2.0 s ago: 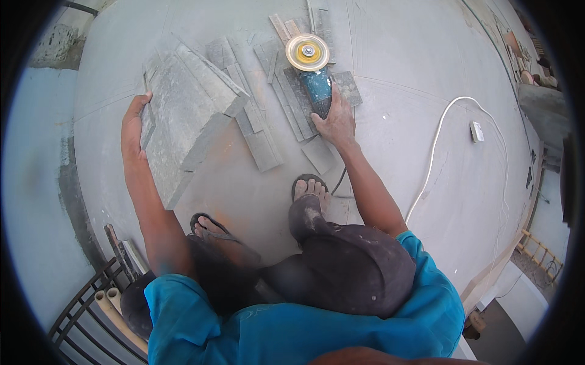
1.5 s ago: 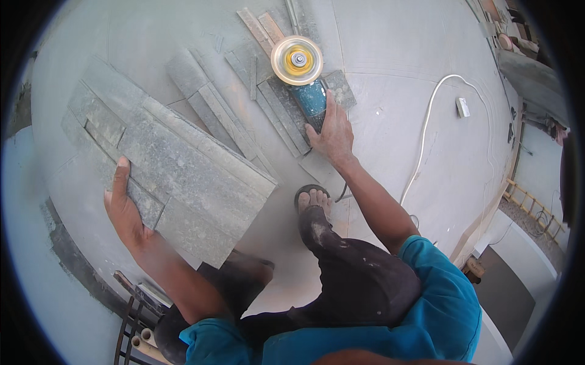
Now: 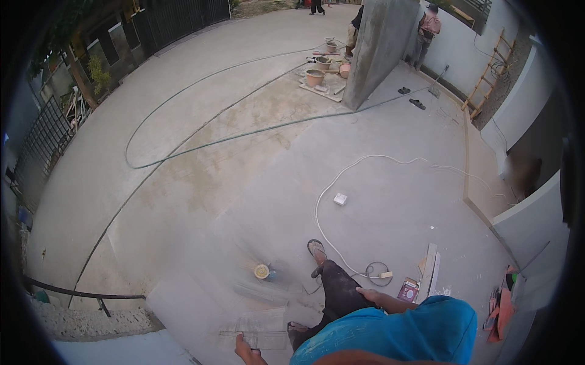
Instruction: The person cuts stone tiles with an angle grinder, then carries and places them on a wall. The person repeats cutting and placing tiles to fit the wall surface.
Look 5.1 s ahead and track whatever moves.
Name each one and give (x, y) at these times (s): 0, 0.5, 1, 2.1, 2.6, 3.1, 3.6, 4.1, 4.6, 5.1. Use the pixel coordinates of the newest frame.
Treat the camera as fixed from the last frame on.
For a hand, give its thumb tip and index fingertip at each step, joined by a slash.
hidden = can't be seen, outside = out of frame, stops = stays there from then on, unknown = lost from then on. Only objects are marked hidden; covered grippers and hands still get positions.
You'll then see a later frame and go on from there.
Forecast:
grey stacked-stone tile panel: (256, 330) (243, 235) (220, 143) (231, 64) (249, 43) (270, 32) (301, 15) (344, 10) (372, 9) (389, 3)
left hand: (238, 332)/(242, 332) (224, 237)/(228, 239) (208, 141)/(210, 146) (226, 60)/(227, 64) (247, 40)/(248, 44) (267, 29)/(267, 32) (300, 13)/(299, 14) (340, 11)/(341, 10) (369, 4)/(371, 5) (390, 4)/(394, 5)
right hand: (356, 288)/(359, 295) (337, 149)/(338, 149) (327, 167)/(331, 172) (291, 76)/(294, 79) (301, 81)/(302, 83) (295, 31)/(296, 33) (308, 22)/(311, 25) (341, 18)/(346, 22) (370, 13)/(376, 17) (385, 3)/(387, 1)

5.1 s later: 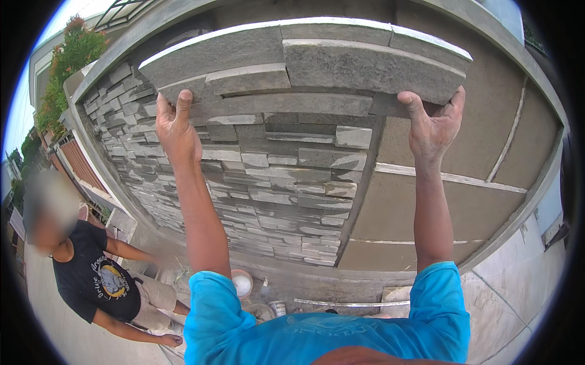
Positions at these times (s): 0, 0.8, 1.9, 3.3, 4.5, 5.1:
grey stacked-stone tile panel: (306, 68) (290, 31) (292, 25) (297, 29) (291, 23) (290, 24)
left hand: (188, 92)/(170, 87) (222, 31)/(201, 36) (227, 29)/(204, 29) (253, 33)/(202, 29) (256, 34)/(203, 31) (255, 40)/(200, 35)
right hand: (396, 95)/(436, 71) (358, 18)/(397, 2) (347, 25)/(369, 5) (354, 25)/(369, 4) (347, 27)/(360, 7) (343, 31)/(364, 7)

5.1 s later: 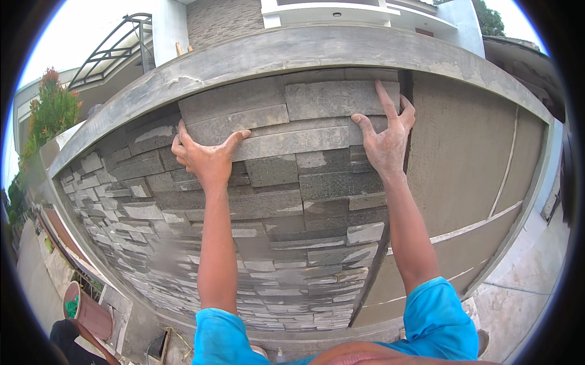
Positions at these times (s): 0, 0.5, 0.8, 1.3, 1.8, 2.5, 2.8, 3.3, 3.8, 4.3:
grey stacked-stone tile panel: (291, 112) (289, 115) (288, 116) (290, 111) (290, 111) (290, 114) (290, 112) (290, 116) (293, 114) (297, 138)
left hand: (248, 132)/(179, 125) (247, 134)/(181, 127) (251, 132)/(184, 127) (258, 127)/(186, 117) (252, 129)/(183, 120) (247, 130)/(179, 121) (244, 133)/(182, 123) (245, 159)/(241, 113) (253, 133)/(236, 104) (242, 118)/(237, 98)
right hand: (353, 116)/(375, 84) (356, 118)/(376, 89) (356, 117)/(375, 90) (349, 112)/(385, 78) (341, 117)/(378, 80) (340, 117)/(374, 79) (342, 116)/(375, 78) (341, 117)/(376, 79) (346, 112)/(383, 75) (347, 109)/(381, 72)

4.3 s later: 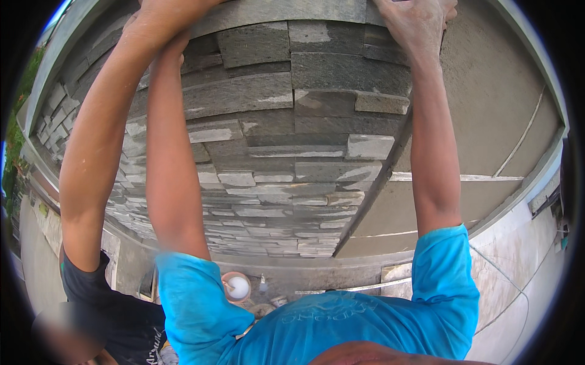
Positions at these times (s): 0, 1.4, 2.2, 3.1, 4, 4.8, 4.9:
grey stacked-stone tile panel: (292, 9) outside stops
left hand: outside (224, 7)/(147, 8) (224, 7)/(149, 8) (234, 2)/outside (230, 8)/(152, 17) stops
right hand: outside outside outside outside outside stops

